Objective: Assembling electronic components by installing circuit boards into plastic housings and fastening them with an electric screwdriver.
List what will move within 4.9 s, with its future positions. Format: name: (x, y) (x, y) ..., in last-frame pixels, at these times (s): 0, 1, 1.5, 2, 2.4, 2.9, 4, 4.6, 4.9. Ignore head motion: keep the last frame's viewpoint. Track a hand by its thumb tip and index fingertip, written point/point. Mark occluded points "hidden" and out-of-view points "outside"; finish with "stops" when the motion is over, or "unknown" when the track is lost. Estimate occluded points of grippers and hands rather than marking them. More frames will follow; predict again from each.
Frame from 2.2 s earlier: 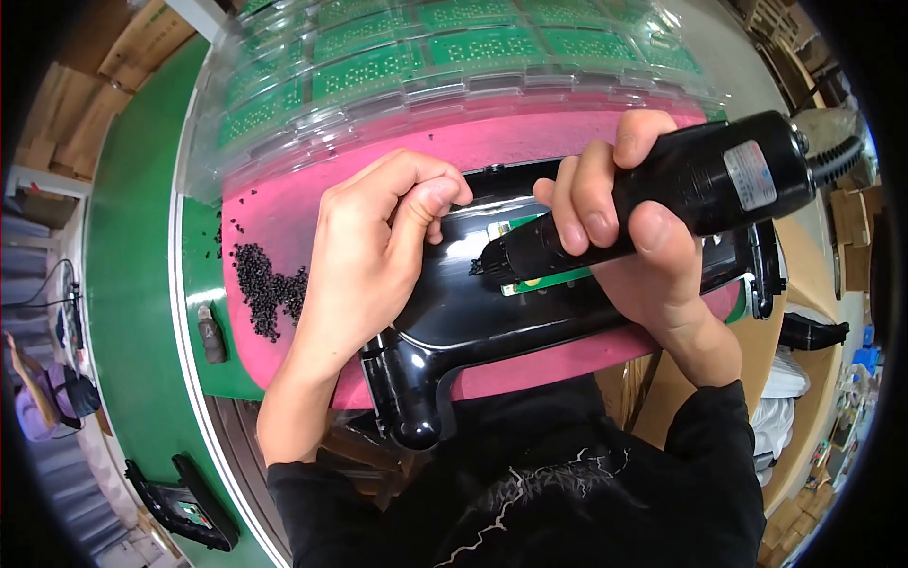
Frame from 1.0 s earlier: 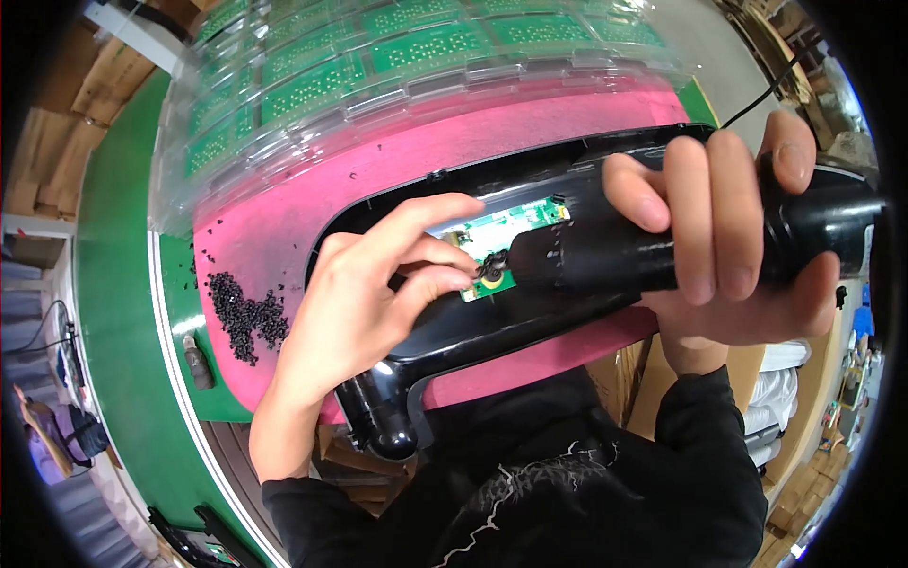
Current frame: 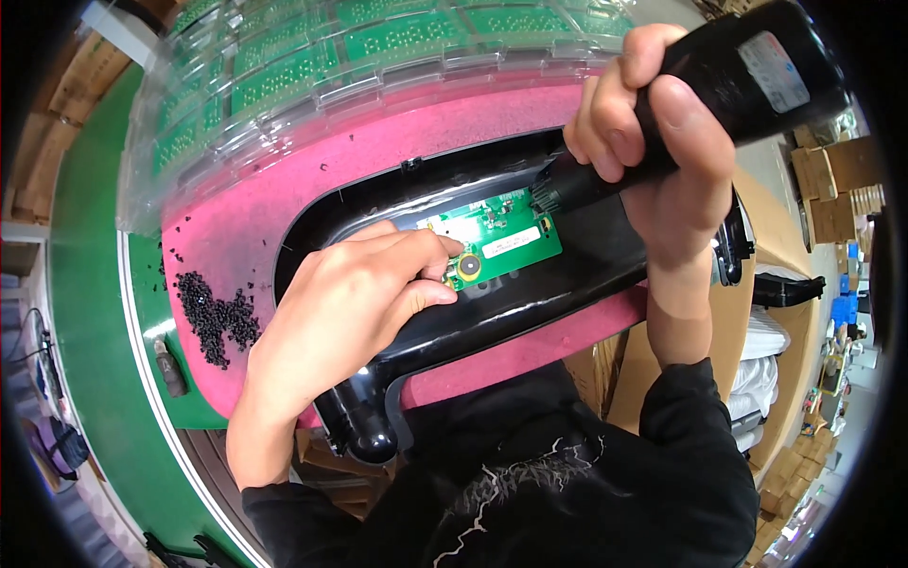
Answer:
black electric screwdriver: (681, 114) (655, 197) (620, 135) (625, 140) (640, 151) (623, 133) (622, 172) (634, 183) (624, 186)
left hand: (449, 297)/(421, 276) (468, 291)/(445, 268) (451, 267)/(425, 245) (443, 267)/(420, 247) (407, 237)/(409, 222) (394, 199)/(378, 222) (438, 268)/(421, 251) (424, 250)/(417, 233) (421, 237)/(411, 229)
right hand: (679, 95)/(625, 62) (805, 158)/(740, 94) (690, 108)/(645, 48) (700, 123)/(662, 48) (697, 167)/(667, 50) (607, 185)/(596, 20) (751, 243)/outside (660, 305)/(595, 28) (586, 335)/(545, 77)

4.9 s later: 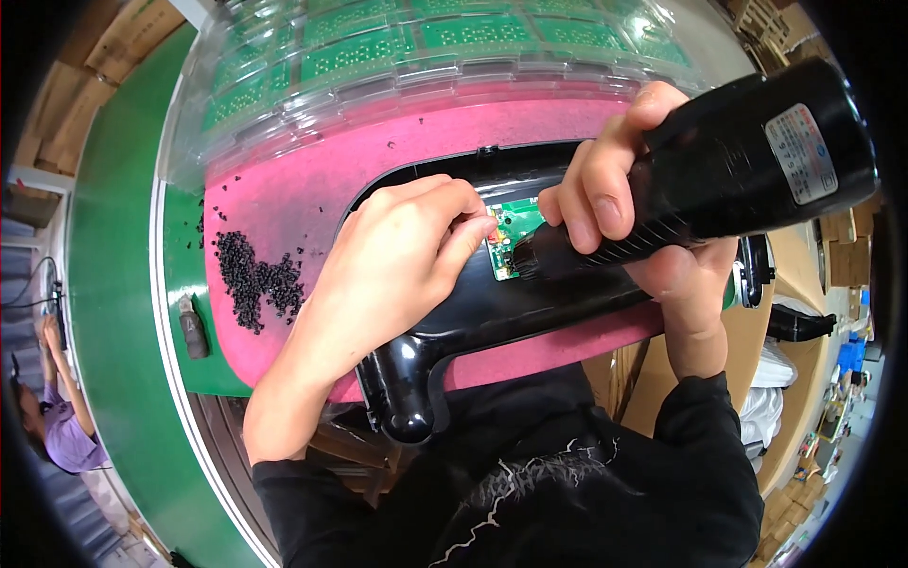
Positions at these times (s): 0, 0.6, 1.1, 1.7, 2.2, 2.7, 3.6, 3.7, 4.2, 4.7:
black electric screwdriver: (688, 185) (679, 213) (697, 214) (760, 193) (744, 190) (734, 170) (675, 128) (670, 125) (646, 112) (646, 112)
glossy black plastic housing: (546, 278) (546, 278) (546, 278) (546, 278) (546, 278) (545, 268) (602, 177) (449, 36) hidden hidden
glossy black plastic housing: (797, 324) (797, 324) (797, 324) (797, 324) (797, 324) (797, 324) (797, 324) (797, 324) (760, 310) (763, 309)
green circuit board: (525, 234) (525, 234) (525, 234) (525, 234) (525, 234) (543, 234) (482, 205) (359, 234) hidden hidden
left hand: (479, 222)/(469, 214) (478, 225)/(468, 214) (492, 256)/(485, 237) (502, 317)/(500, 186) (396, 179)/(381, 161) (423, 183)/(425, 146) (329, 260)/(301, 225) (184, 287)/(168, 276) (77, 411)/(74, 384) (75, 339)/(74, 319)
right hand: (650, 306)/(631, 90) (642, 358)/(562, 168) (762, 333)/(761, 92) (839, 264)/(779, 155) (799, 270)/(705, 174) (798, 250)/(674, 163) (744, 315)/(828, 343) (798, 213)/(860, 242) (781, 272)/(771, 290) (753, 285)/(754, 292)

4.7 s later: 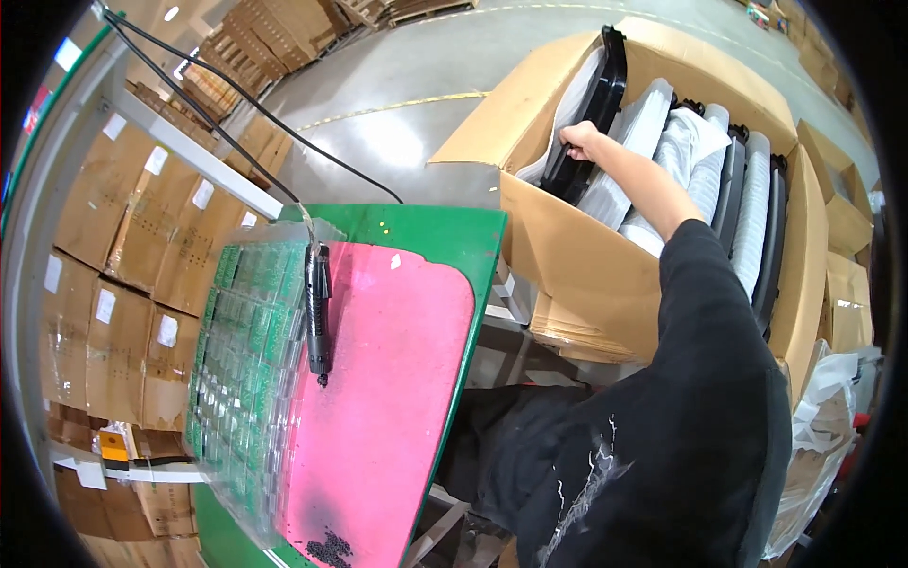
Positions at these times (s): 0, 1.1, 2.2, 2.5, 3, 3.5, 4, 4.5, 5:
glossy black plastic housing: (587, 125) (378, 421) (380, 433) stops
green circuit board: hidden hidden (202, 370) (278, 484) (341, 474) (370, 450) (356, 443) (359, 439) (360, 436)
left hand: outside (326, 462)/(310, 461) (305, 458)/(252, 451) (294, 470)/(236, 457) (356, 496)/(342, 452) (384, 498)/(343, 458) (371, 485)/(337, 455) (376, 485)/(341, 455) (376, 477)/(339, 451)
right hand: (559, 139)/(564, 139) (298, 336)/(299, 325) (244, 361)/(193, 356) (319, 479)/(255, 463) (339, 438)/(316, 435) (379, 392)/(369, 397) (391, 417)/(343, 403) (392, 411)/(343, 400) (398, 406)/(346, 396)

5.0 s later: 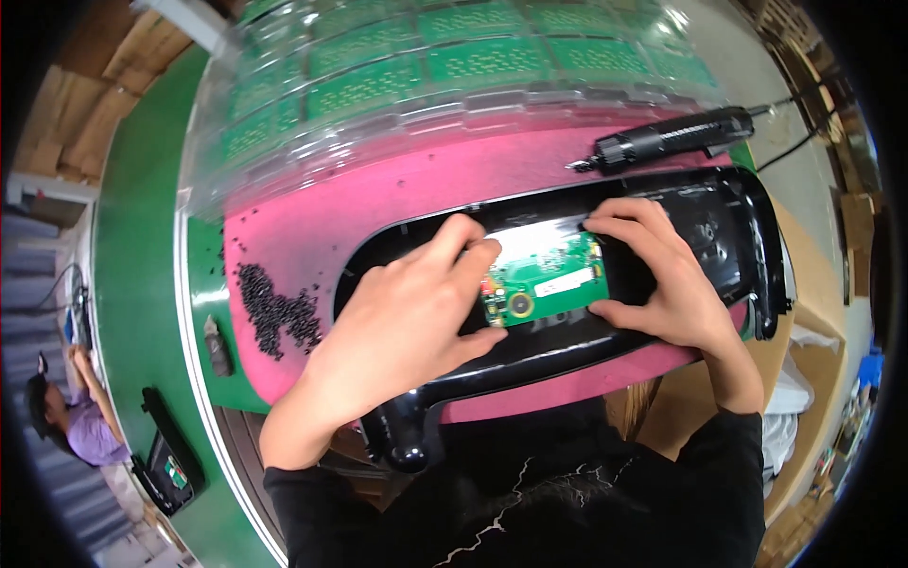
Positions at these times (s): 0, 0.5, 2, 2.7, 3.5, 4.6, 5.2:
black electric screwdriver: (670, 139) (681, 138) (733, 240) (738, 304) (768, 247) (746, 219) (750, 239)
left hand: (486, 331)/(491, 250) (313, 251)/(306, 233) (515, 291)/(511, 275) (523, 313)/(513, 281) (467, 246)/(468, 233) (497, 319)/(489, 311) (499, 307)/(494, 294)
right hand: (606, 306)/(596, 227) (742, 130)/(742, 98) unknown

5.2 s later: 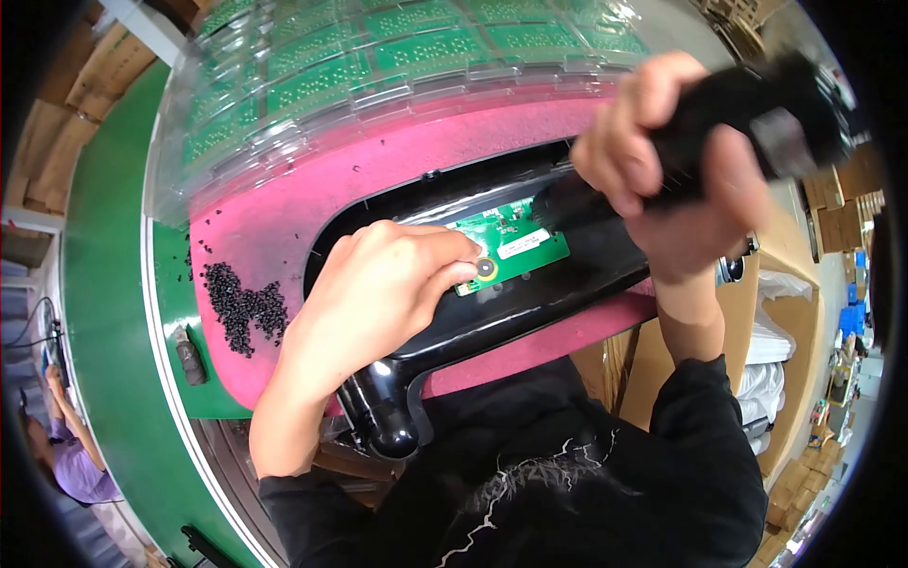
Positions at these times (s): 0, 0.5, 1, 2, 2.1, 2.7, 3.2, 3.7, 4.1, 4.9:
black electric screwdriver: (688, 149) (694, 229) (666, 164) (612, 119) (636, 160) (663, 185) (652, 191) (639, 201) (649, 198) (741, 180)
left hand: (465, 273)/(459, 261) (479, 268)/(480, 248) (441, 242)/(441, 227) (433, 233)/(428, 224) (445, 243)/(439, 230) (461, 246)/(459, 232) (464, 259)/(462, 239) (426, 196)/(423, 178) (457, 238)/(438, 232) (404, 218)/(343, 94)

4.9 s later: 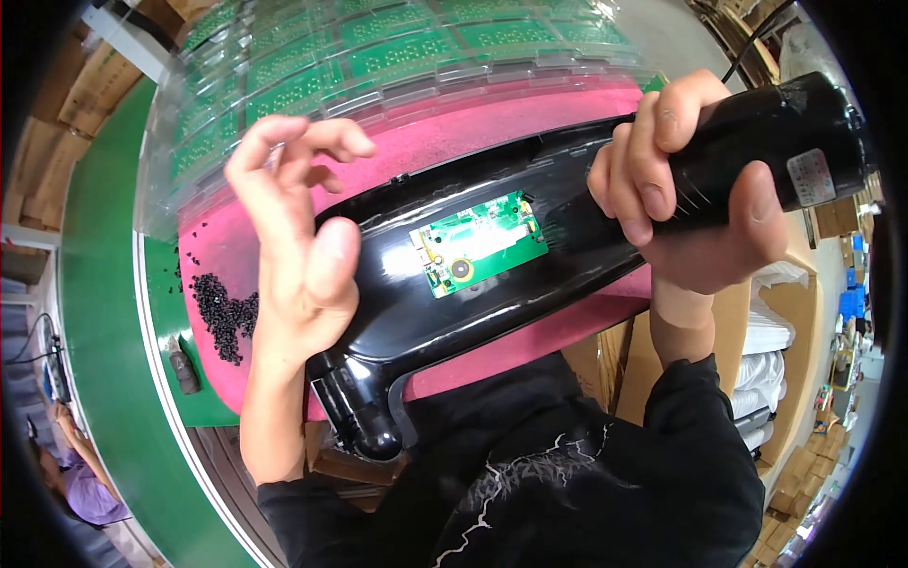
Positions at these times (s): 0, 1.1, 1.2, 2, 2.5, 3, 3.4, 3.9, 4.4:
black electric screwdriver: (717, 159) (578, 93) stops
glossy black plastic housing: (491, 277) (503, 295) (494, 293) hidden hidden hidden (99, 428) stops
glossy black plastic housing: hidden hidden hidden hidden (736, 314) (768, 330) (726, 246) (569, 250) (492, 246)
green circuit board: (480, 244) (487, 276) (480, 272) hidden hidden hidden (112, 439) stops
white foam wrapping sheet: hidden hidden hidden (813, 318) (815, 358) (815, 358) hidden hidden hidden
left hand: (361, 224)/(302, 107) (387, 250)/(366, 244) (369, 248)/(350, 241) (111, 486)/(77, 466) (87, 402)/(74, 392) (104, 361)/(101, 345) (298, 353)/(286, 328) (440, 238)/(428, 177) (364, 227)/(368, 195)
right hand: (780, 190)/(660, 122) (744, 101)/(727, 73) (784, 114)/(774, 82) (771, 310)/(780, 337) (744, 288)/(750, 307) (799, 332)/(804, 334) (791, 271)/(781, 270) (581, 232)/(549, 183) outside

